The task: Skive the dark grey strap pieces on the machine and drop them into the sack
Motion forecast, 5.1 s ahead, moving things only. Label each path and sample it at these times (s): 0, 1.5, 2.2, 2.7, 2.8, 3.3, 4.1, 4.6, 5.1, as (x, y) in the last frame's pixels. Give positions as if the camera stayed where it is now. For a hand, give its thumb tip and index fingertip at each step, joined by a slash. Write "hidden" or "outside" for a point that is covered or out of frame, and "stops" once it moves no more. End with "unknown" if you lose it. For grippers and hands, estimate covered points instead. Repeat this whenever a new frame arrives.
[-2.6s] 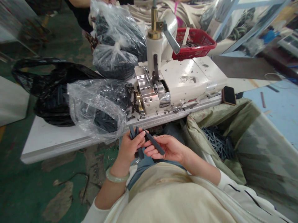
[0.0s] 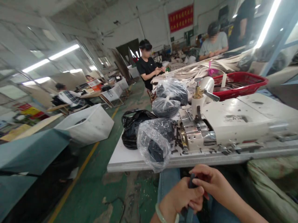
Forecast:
bunch of dark grey strap pieces: (191, 189) (178, 174) (178, 172) (179, 175) (180, 174) (180, 175) (177, 172) (178, 170) (191, 176)
dark grey strap piece: hidden (199, 167) (197, 169) (196, 171) (196, 172) (202, 174) (203, 135) (211, 133) hidden
left hand: (204, 191)/(206, 200) (184, 163)/(181, 167) (185, 162)/(186, 163) (186, 164)/(186, 164) (187, 165)/(187, 164) (186, 165)/(186, 163) (182, 160)/(182, 165) (183, 159)/(183, 165) (185, 156)/(199, 167)
right hand: (191, 182)/(191, 181) (217, 177)/(214, 165) (216, 186)/(211, 181) (212, 188)/(211, 185) (211, 191)/(208, 185) (214, 192)/(215, 164) (204, 133)/(204, 141) (212, 130)/(212, 138) unknown

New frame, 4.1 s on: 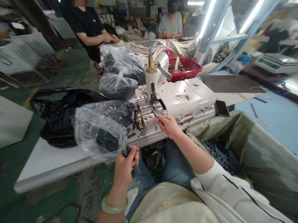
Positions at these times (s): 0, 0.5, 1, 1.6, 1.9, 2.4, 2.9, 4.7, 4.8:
bunch of dark grey strap pieces: (131, 159) (132, 157) (146, 158) (143, 168) (145, 162) (145, 160) (146, 162) (139, 161) (141, 161)
dark grey strap piece: (157, 116) (164, 113) hidden hidden hidden hidden hidden hidden hidden
dark grey strap piece: hidden hidden hidden (157, 169) (158, 166) (157, 165) (156, 163) (204, 122) (218, 134)
left hand: (137, 146)/(137, 151) (138, 144)/(138, 149) (139, 141)/(153, 147) (150, 154)/(153, 158) (155, 150)/(154, 157) (155, 151)/(154, 156) (154, 150)/(158, 153) (135, 143)/(149, 149) (134, 142)/(152, 147)
right hand: (158, 114)/(159, 121) (165, 110)/(165, 117) unknown

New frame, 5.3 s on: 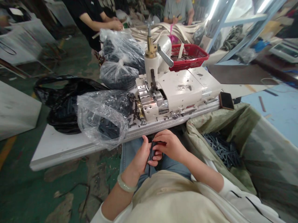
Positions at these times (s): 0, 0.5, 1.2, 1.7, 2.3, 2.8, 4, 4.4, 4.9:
bunch of dark grey strap pieces: (150, 156) (145, 158) (139, 143) (135, 140) (128, 136) (126, 137) hidden hidden hidden
dark grey strap piece: hidden (158, 140) (158, 142) (149, 142) (156, 105) (160, 103) hidden hidden hidden
dark grey strap piece: hidden hidden hidden hidden hidden hidden (154, 142) (158, 136) (155, 104)
left hand: (145, 134)/(157, 149) (150, 137)/(159, 145) (148, 138)/(145, 145) (145, 138)/(142, 143) (134, 131)/(133, 143) (132, 131)/(132, 144) (153, 142)/(158, 146) (159, 142)/(159, 147) (154, 142)/(152, 148)
right hand: (153, 147)/(151, 142) (168, 130)/(170, 135) (171, 145)/(170, 145) (152, 145)/(153, 154) (157, 105)/(159, 113) (160, 98)/(161, 106) (160, 129)/(156, 132) (158, 137)/(155, 140) (154, 103)/(154, 108)

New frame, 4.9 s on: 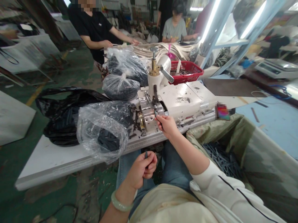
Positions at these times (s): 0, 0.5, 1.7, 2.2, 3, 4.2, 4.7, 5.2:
dark grey strap piece: (156, 116) (176, 118) hidden hidden hidden hidden hidden hidden
dark grey strap piece: (146, 158) (145, 157) (149, 165) (157, 160) (154, 131) hidden hidden hidden
left hand: (156, 154)/(154, 162) (155, 153)/(153, 160) (138, 146)/(154, 146) (148, 150)/(150, 150) (130, 141)/(145, 144) (111, 141)/(109, 136) (127, 126)/(126, 122) (110, 120)/(111, 118)
right hand: (155, 114)/(156, 120) (174, 120)/(171, 124) (152, 175)/(151, 186) (162, 158)/(153, 176) (156, 132)/(157, 140) unknown

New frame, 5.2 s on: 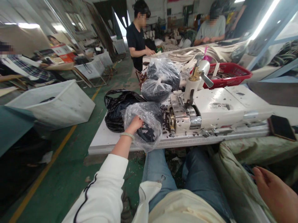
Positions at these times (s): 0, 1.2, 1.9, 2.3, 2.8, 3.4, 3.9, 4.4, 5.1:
bunch of dark grey strap pieces: hidden (168, 166) (176, 171) (172, 165) (166, 162) (171, 164) (180, 174) (179, 163) (173, 163)
dark grey strap piece: hidden (190, 152) (195, 157) (193, 127) (190, 116) (278, 166) hidden hidden hidden
dark grey strap piece: hidden hidden hidden hidden hidden hidden hidden (190, 163) (186, 169)
left hand: (146, 116)/(146, 114) (178, 159)/(181, 166) (191, 167)/(183, 168) (184, 155)/(184, 162) (174, 152)/(175, 159) (182, 156)/(183, 165) (195, 172)/(197, 182) (181, 151)/(183, 152) (182, 154)/(181, 162)
right hand: (253, 173)/(250, 174) (194, 145)/(189, 146) (201, 154)/(194, 152) (194, 128)/(191, 136) (190, 114)/(193, 121) (274, 161)/(281, 163) (181, 158)/(176, 165) (186, 154)/(182, 161) (182, 161)/(176, 169)

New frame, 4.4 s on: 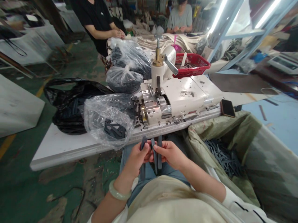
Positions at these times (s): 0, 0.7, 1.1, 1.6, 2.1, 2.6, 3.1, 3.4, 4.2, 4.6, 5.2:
bunch of dark grey strap pieces: (149, 156) (144, 157) (139, 171) (140, 164) (138, 156) (130, 159) (135, 161) (146, 159) (153, 167) (145, 162) (145, 156)
dark grey strap piece: (159, 154) (156, 160) (155, 176) (154, 166) (156, 155) (160, 109) (181, 110) (179, 131) hidden hidden hidden
left hand: (150, 143)/(154, 144) (152, 146)/(153, 154) (147, 158)/(143, 168) (151, 154)/(145, 155) (146, 144)/(147, 146) (139, 146)/(139, 149) (143, 146)/(144, 150) (150, 142)/(154, 149) (153, 143)/(165, 160) (150, 145)/(155, 151) (154, 145)/(154, 144)
right hand: (155, 146)/(153, 153) (151, 154)/(147, 162) (148, 172)/(149, 181) (153, 157)/(149, 173) (154, 150)/(154, 156) (159, 107)/(161, 114) (180, 113)/(179, 117) (184, 136)/(180, 132) (154, 146)/(154, 151) (176, 142)/(174, 142) (172, 149)/(169, 147)

